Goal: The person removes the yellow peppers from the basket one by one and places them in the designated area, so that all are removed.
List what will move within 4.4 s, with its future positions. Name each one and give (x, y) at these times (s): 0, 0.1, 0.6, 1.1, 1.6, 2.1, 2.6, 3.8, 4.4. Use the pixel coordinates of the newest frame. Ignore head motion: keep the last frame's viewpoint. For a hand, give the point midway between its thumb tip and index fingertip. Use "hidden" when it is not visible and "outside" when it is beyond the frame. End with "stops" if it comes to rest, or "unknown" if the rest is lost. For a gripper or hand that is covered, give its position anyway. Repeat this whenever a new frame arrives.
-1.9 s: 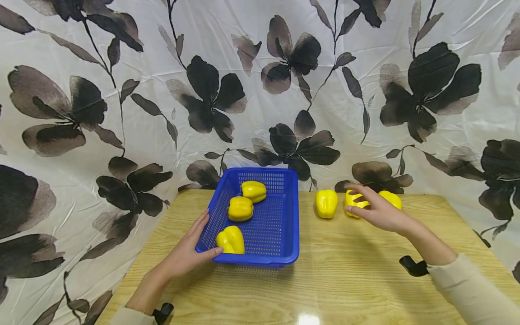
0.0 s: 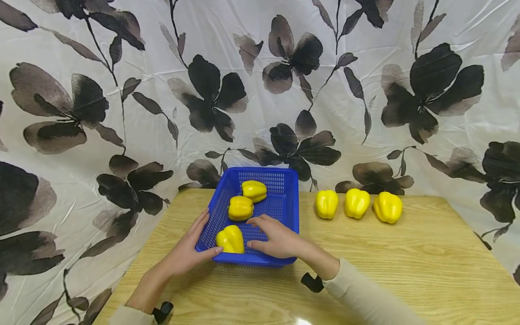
yellow bell pepper: (231, 240) (231, 240) (231, 240) (228, 238) (230, 239) (239, 226) (260, 216) (303, 210) (323, 220)
right hand: (240, 232) (236, 231) (228, 229) (224, 235) (224, 233) (233, 216) (253, 207) (297, 201) (317, 212)

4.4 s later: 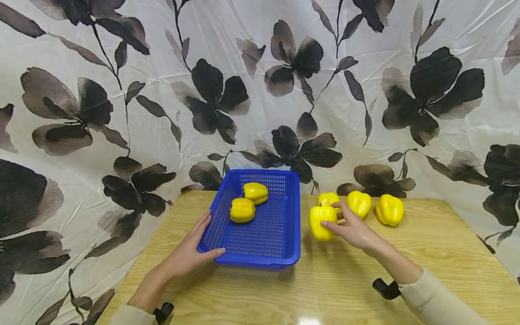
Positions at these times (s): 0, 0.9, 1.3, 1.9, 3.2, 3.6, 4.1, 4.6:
yellow bell pepper: (323, 222) (329, 239) stops
right hand: (318, 214) (323, 231) (323, 229) (324, 216) (246, 210) (233, 205) (232, 203) (232, 208)

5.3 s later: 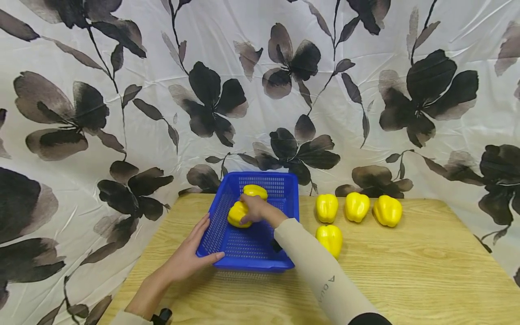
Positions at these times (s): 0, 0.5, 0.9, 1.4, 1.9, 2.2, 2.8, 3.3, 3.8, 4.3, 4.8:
yellow bell pepper: (240, 215) (243, 198) (250, 194) (269, 194) (287, 197) (298, 202) (327, 207) (355, 219) (359, 236) (360, 241) (361, 241)
right hand: (233, 211) (237, 195) (245, 191) (264, 190) (283, 194) (293, 197) (322, 203) (350, 216) (355, 232) (360, 237) (353, 216)

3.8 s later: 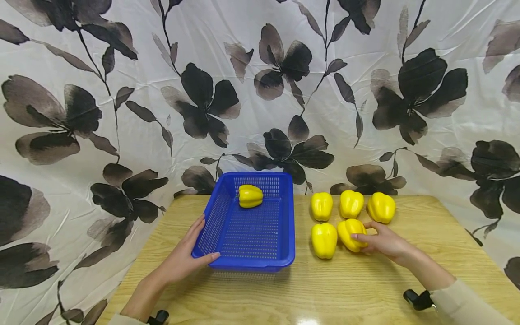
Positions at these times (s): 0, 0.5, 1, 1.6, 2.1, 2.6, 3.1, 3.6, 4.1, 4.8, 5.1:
right hand: (349, 231) (354, 236) (347, 215) (294, 189) (247, 185) (237, 187) (237, 196) (238, 195) (239, 189) (247, 190) (252, 190)

